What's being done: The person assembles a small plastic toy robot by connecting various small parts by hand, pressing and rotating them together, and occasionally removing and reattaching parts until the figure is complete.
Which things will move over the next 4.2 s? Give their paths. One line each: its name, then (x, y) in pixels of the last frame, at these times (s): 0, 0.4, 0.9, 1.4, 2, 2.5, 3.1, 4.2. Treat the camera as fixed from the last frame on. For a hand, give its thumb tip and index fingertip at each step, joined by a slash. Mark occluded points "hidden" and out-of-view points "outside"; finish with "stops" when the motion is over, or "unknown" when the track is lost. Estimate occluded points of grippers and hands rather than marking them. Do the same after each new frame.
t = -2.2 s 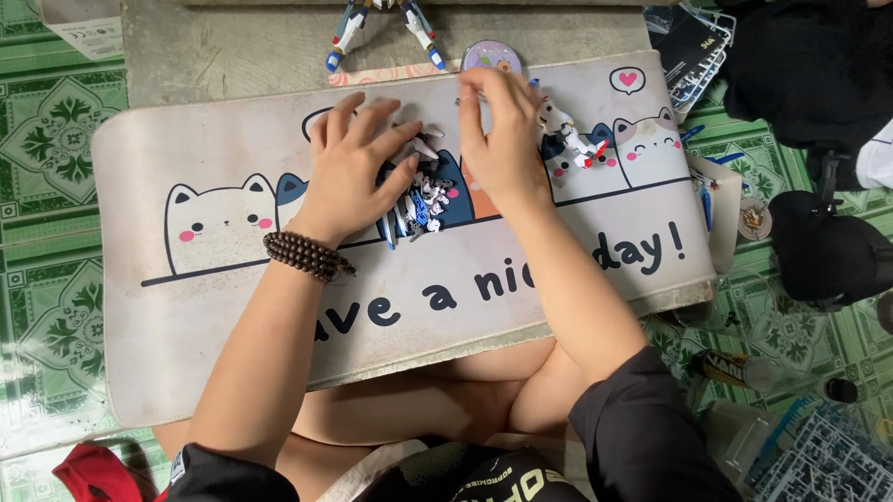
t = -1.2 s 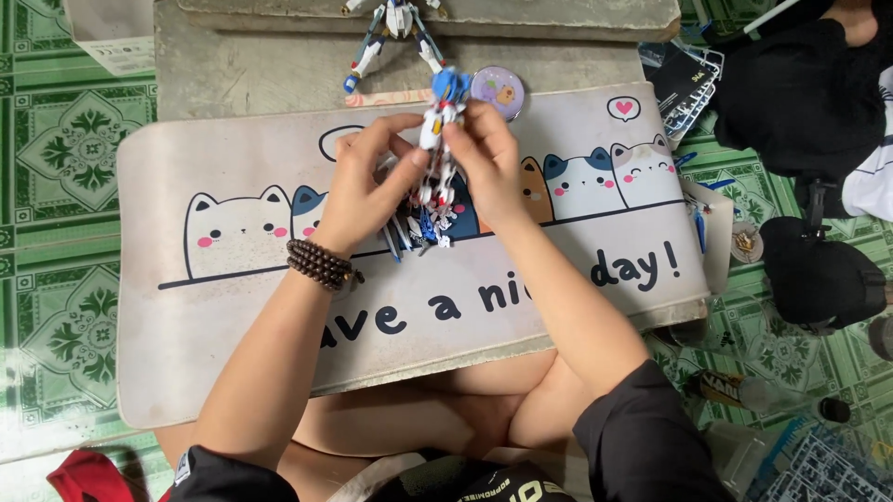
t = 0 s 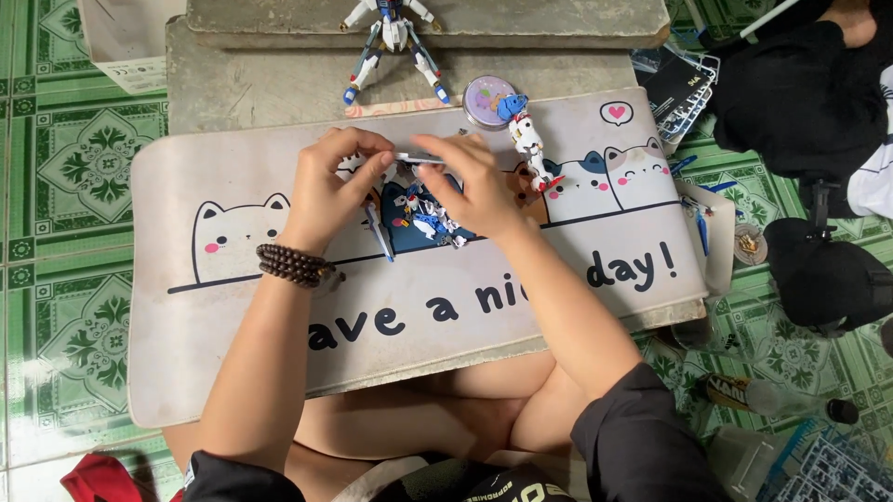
slim blue, white and grey robot part: (416, 158) (400, 179) (403, 184) (405, 166) (428, 148) (409, 163) (370, 169) (389, 155)
left hand: (395, 156)/(391, 150) (401, 149)/(406, 141) (400, 148)/(413, 159) (403, 146)/(410, 144) (419, 175)/(430, 139) (416, 165)/(432, 155) (362, 135)/(380, 133) (381, 135)/(398, 153)
right hand: (419, 167)/(410, 142) (411, 181)/(406, 183) (410, 180)/(408, 187) (413, 173)/(408, 184) (427, 152)/(429, 179) (407, 192)/(421, 211) (420, 168)/(427, 181) (406, 169)/(405, 162)

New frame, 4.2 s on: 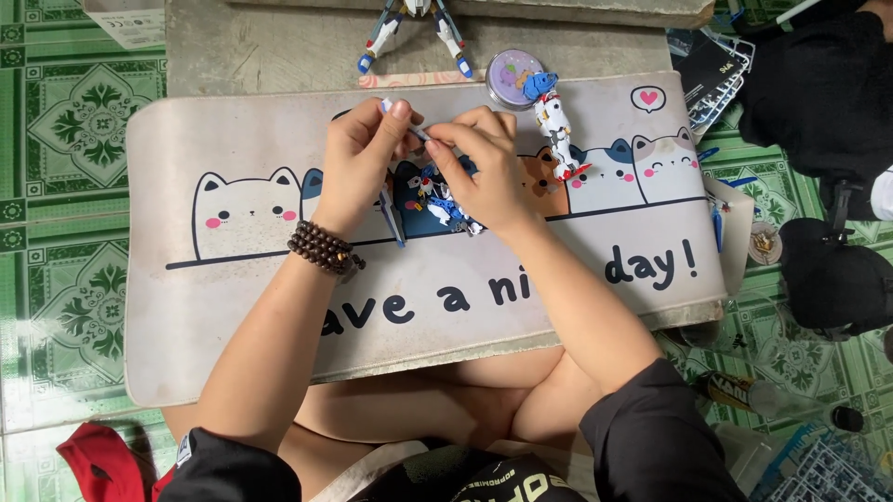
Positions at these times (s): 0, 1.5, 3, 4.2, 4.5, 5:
slim blue, white and grey robot part: (410, 125) (464, 111) (446, 155) (468, 183) stops
left hand: (403, 103)/(420, 124) (439, 142)/(435, 151) (433, 142)/(451, 126) (449, 171)/(440, 152) (434, 155)/(437, 155) (429, 152)/(435, 158)
right hand: (428, 142)/(427, 135) (446, 131)/(442, 145) (452, 148)/(456, 176) (455, 156)/(451, 182) (451, 156)/(453, 188) (447, 159)/(451, 192)

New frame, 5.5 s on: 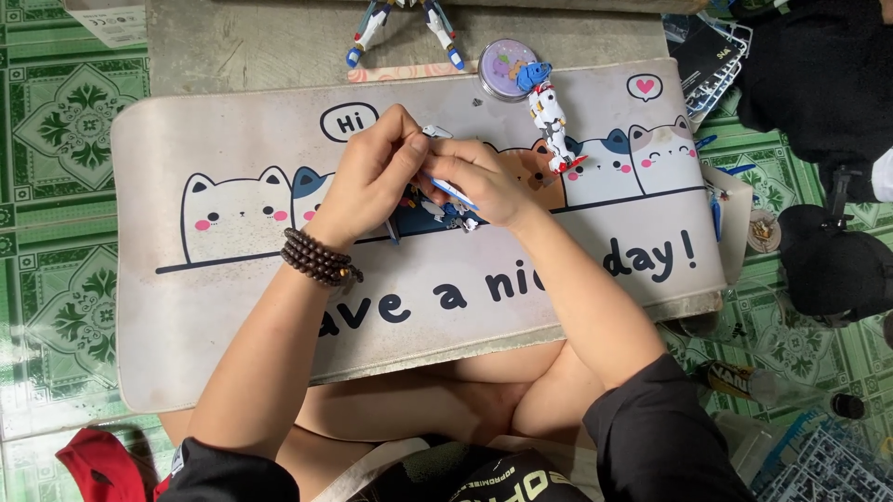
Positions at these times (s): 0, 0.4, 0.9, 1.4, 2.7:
slim blue, white and grey robot part: (449, 191) (446, 207) (445, 143) (436, 142) (432, 147)
left hand: (419, 137)/(423, 162) (409, 124)/(417, 160) (436, 153)/(433, 148) (427, 148)/(428, 153) (379, 129)/(384, 131)
right hand: (426, 158)/(428, 188) (415, 172)/(414, 199) (450, 121)/(435, 139) (437, 132)/(442, 154) (431, 138)/(430, 138)

